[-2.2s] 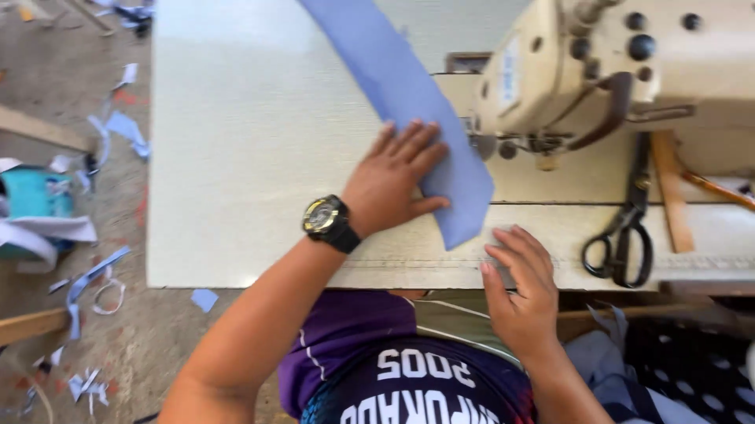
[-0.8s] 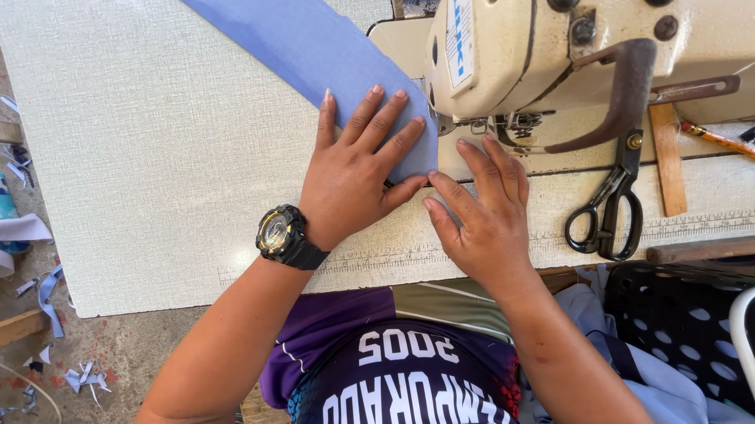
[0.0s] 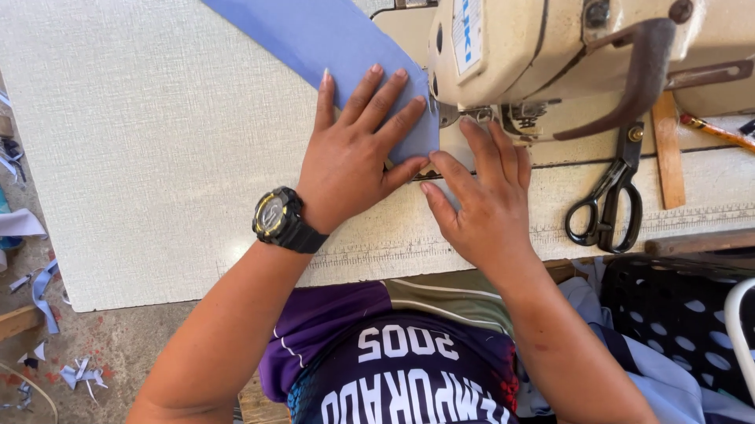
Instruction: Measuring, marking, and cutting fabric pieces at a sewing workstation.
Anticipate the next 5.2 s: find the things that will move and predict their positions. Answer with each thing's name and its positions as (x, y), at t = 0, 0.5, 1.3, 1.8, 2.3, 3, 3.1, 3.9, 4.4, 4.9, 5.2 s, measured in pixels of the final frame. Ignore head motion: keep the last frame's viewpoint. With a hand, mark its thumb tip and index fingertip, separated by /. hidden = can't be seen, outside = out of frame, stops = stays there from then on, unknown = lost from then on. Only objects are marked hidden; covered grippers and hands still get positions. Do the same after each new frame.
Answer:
light blue fabric collar piece: (301, 29) (297, 20) outside outside (62, 77) (98, 207) (101, 211) (143, 169) (188, 151) (209, 156) (210, 169)
black tailor's scissors: (622, 172) (622, 172) (622, 172) (622, 172) (622, 172) (602, 232) (540, 273) (385, 281) (460, 320) (429, 305) (461, 281)
left hand: (430, 159)/(422, 102) (421, 177)/(425, 160) (416, 118)/(423, 93) (408, 99)/(414, 56) (245, 58)/(214, 16) (236, 214)/(171, 184) (231, 217)/(168, 189) (285, 249)/(252, 201) (309, 267)/(290, 215) (309, 270)/(292, 216) (312, 262)/(285, 210)
right hand: (427, 181)/(434, 159) (439, 180)/(435, 155) (541, 178)/(549, 156) unknown

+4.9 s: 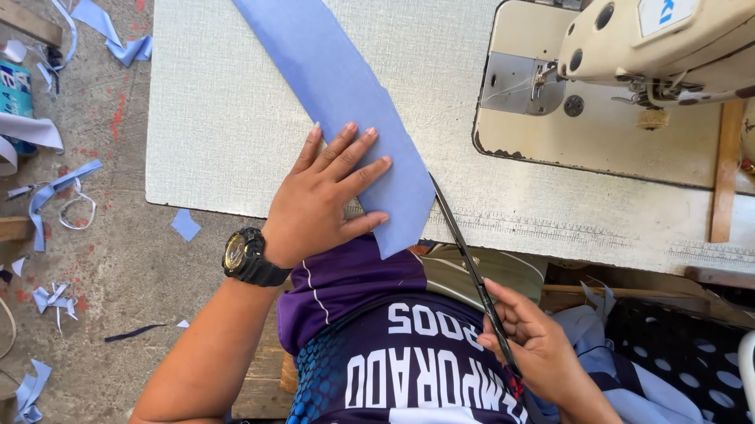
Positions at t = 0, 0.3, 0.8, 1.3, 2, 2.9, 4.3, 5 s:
light blue fabric collar piece: (336, 85) (335, 96) (352, 99) (345, 114) (295, 130) (314, 150) (323, 142) (316, 149)
black tailor's scissors: (478, 283) (519, 264) (628, 199) (622, 176) stops
wooden ruler: (727, 170) (727, 170) (727, 170) (732, 144) (633, 271) (470, 235) (466, 228) (482, 232)
yellow pencil: (748, 168) (748, 168) (748, 168) (748, 168) (748, 168) (748, 168) (508, 332) (576, 310)
left hand: (389, 216)/(388, 162) (396, 208)/(387, 152) (437, 214)/(434, 171) (451, 215)/(438, 155) (438, 192)/(438, 149) (419, 148)/(427, 138) (437, 160)/(433, 138) (444, 166)/(435, 143)
right hand: (482, 340)/(488, 281) (508, 330)/(530, 273) (594, 240)/(628, 215) (716, 198)/(725, 193) (668, 371)/(679, 350) outside (490, 322)/(497, 276) (553, 276)/(524, 254)

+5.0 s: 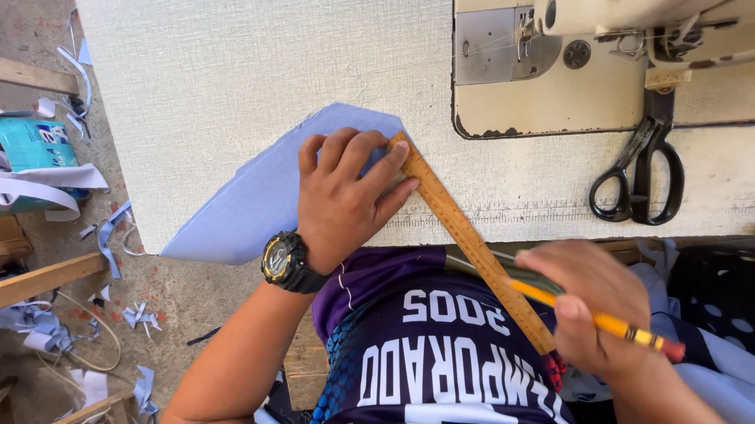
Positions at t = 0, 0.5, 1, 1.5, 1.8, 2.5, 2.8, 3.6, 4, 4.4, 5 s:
light blue fabric collar piece: (269, 191) (255, 203) (253, 204) (256, 212) (271, 191) (240, 149) (246, 148) (247, 147) (244, 148) (241, 148) (236, 153)
wooden ruler: (472, 243) (463, 254) (460, 254) (464, 249) (493, 222) (447, 250) (447, 247) (450, 250) (449, 247) (447, 247) (444, 258)
yellow pencil: (596, 318) (461, 82) (438, 92) (520, 308) (554, 294) (509, 294) (511, 294) (514, 295) (516, 295) (513, 300) (460, 161)
left hand: (417, 175)/(402, 151) (411, 179)/(396, 150) (410, 180)/(392, 151) (408, 187)/(395, 158) (392, 215)/(357, 177) (383, 195)/(380, 168) (384, 194)/(382, 164) (384, 196)/(383, 168) (400, 198)/(382, 168) (414, 199)/(380, 167) (412, 200)/(382, 166)
right hand: (557, 289)/(525, 260) (422, 105)/(422, 115) (409, 119)/(414, 123) (510, 306)/(498, 285) (525, 303)/(520, 305) (492, 304)/(508, 322) (492, 304)/(506, 320) (497, 305)/(511, 320) (497, 305)/(500, 313) (492, 309)/(491, 309) (422, 152)/(419, 152)

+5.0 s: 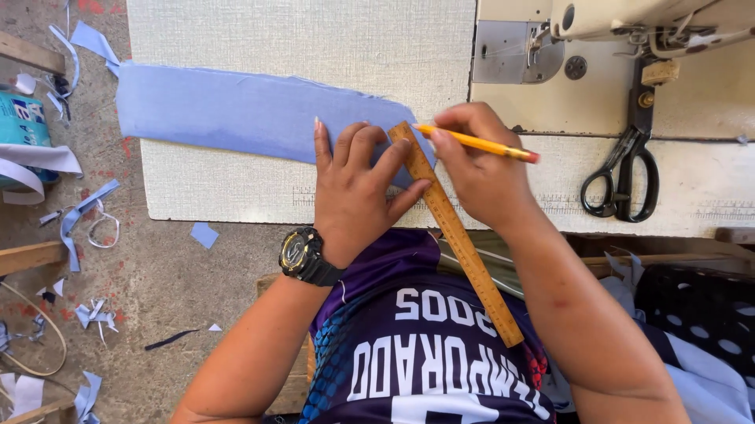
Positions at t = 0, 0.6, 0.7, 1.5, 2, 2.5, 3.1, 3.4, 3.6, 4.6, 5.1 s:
light blue fabric collar piece: (271, 115) (265, 112) (264, 111) (273, 110) (266, 109) (264, 112) (263, 114) (260, 117) (262, 119) (277, 112) (220, 106)
wooden ruler: (455, 233) (452, 230) (451, 230) (457, 228) (453, 228) (450, 229) (450, 230) (450, 232) (450, 233) (549, 196) (507, 207)
yellow pencil: (478, 143) (464, 150) (480, 174) (499, 181) (462, 90) (477, 101) (467, 108) (459, 109) (461, 110) (579, 292) (549, 283)
left hand: (429, 178)/(404, 143) (429, 176)/(404, 144) (428, 176)/(403, 145) (430, 173)/(405, 142) (428, 174)/(403, 141) (428, 176)/(401, 143) (428, 176)/(402, 142) (427, 175)/(401, 144) (428, 176)/(401, 144) (301, 112)/(263, 88) (291, 47)/(272, 21)
right hand: (444, 133)/(440, 134) (430, 137)/(430, 142) (442, 161)/(442, 164) (471, 174)/(468, 158) (430, 102)/(433, 111) (440, 102)/(441, 109) (435, 111)/(434, 121) (429, 112)/(430, 120) (432, 110)/(431, 119) (545, 296)/(542, 306) (526, 284)/(522, 289)

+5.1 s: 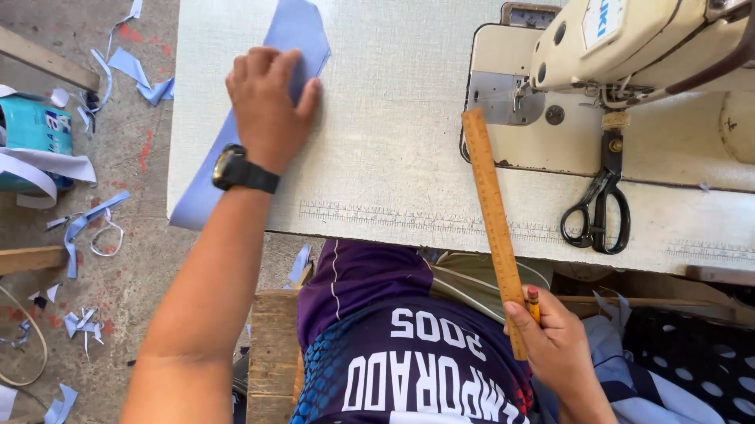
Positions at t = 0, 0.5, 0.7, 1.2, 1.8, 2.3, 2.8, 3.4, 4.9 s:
light blue fabric collar piece: (248, 124) (352, 162) (247, 90) (296, 197) (298, 196) (299, 194) (300, 188) (298, 187) (287, 195)
wooden ruler: (497, 233) (447, 237) (472, 233) (443, 240) (444, 230) (445, 229) (444, 227) (445, 216) (439, 219)
yellow pencil: (533, 306) (495, 304) (517, 304) (490, 309) (488, 304) (488, 303) (487, 301) (512, 185) (473, 150)
left hand: (315, 80)/(301, 58) (369, 175)/(365, 153) (284, 103)/(290, 76) (402, 168)/(389, 174) (402, 167)/(412, 142) (412, 169)/(410, 142) (427, 175)/(408, 142) (427, 172)/(409, 139) (420, 171)/(411, 153)
right hand: (512, 306)/(509, 311) (476, 303)/(479, 260) (494, 302)/(499, 263) (470, 309)/(472, 270) (468, 304)/(470, 266) (468, 302)/(469, 265) (468, 303)/(469, 266) (481, 171)/(476, 165) (443, 137)/(440, 141)

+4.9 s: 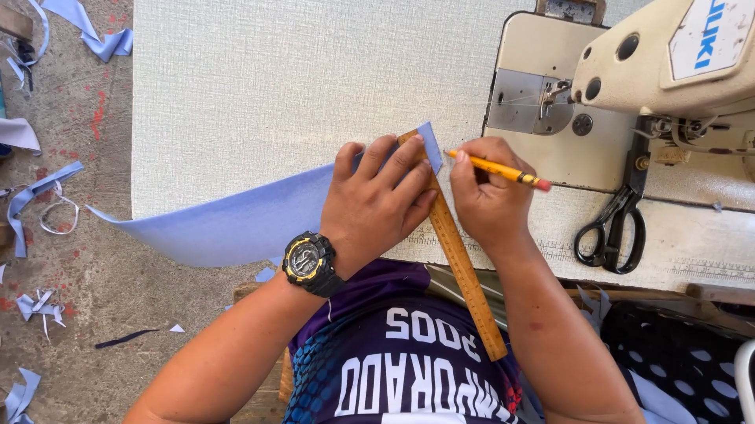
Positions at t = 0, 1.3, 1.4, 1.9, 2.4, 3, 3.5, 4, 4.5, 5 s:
light blue fabric collar piece: (281, 212) (271, 222) (271, 222) (352, 180) (387, 193) stops
wooden ruler: (454, 245) (452, 260) (451, 255) (474, 235) (444, 238) (441, 233) stops
yellow pencil: (497, 168) (523, 275) (495, 308) (521, 313) (488, 302) (484, 299) (526, 300) (517, 202) (487, 162) (469, 152)
left hand: (435, 188)/(425, 168) (425, 187)/(416, 180) (424, 187)/(418, 181) (400, 151)/(409, 117) (413, 173)/(422, 136) (429, 178)/(416, 131) (428, 178)/(416, 132) (437, 185)/(416, 131) stops
right hand: (463, 150)/(460, 154) (510, 267)/(490, 257) (483, 307)/(477, 287) (496, 314)/(484, 298) (465, 303)/(452, 290) (461, 300)/(447, 286) (502, 289)/(485, 277) (499, 182)/(477, 179) (472, 150)/(461, 135) (454, 140)/(444, 133)

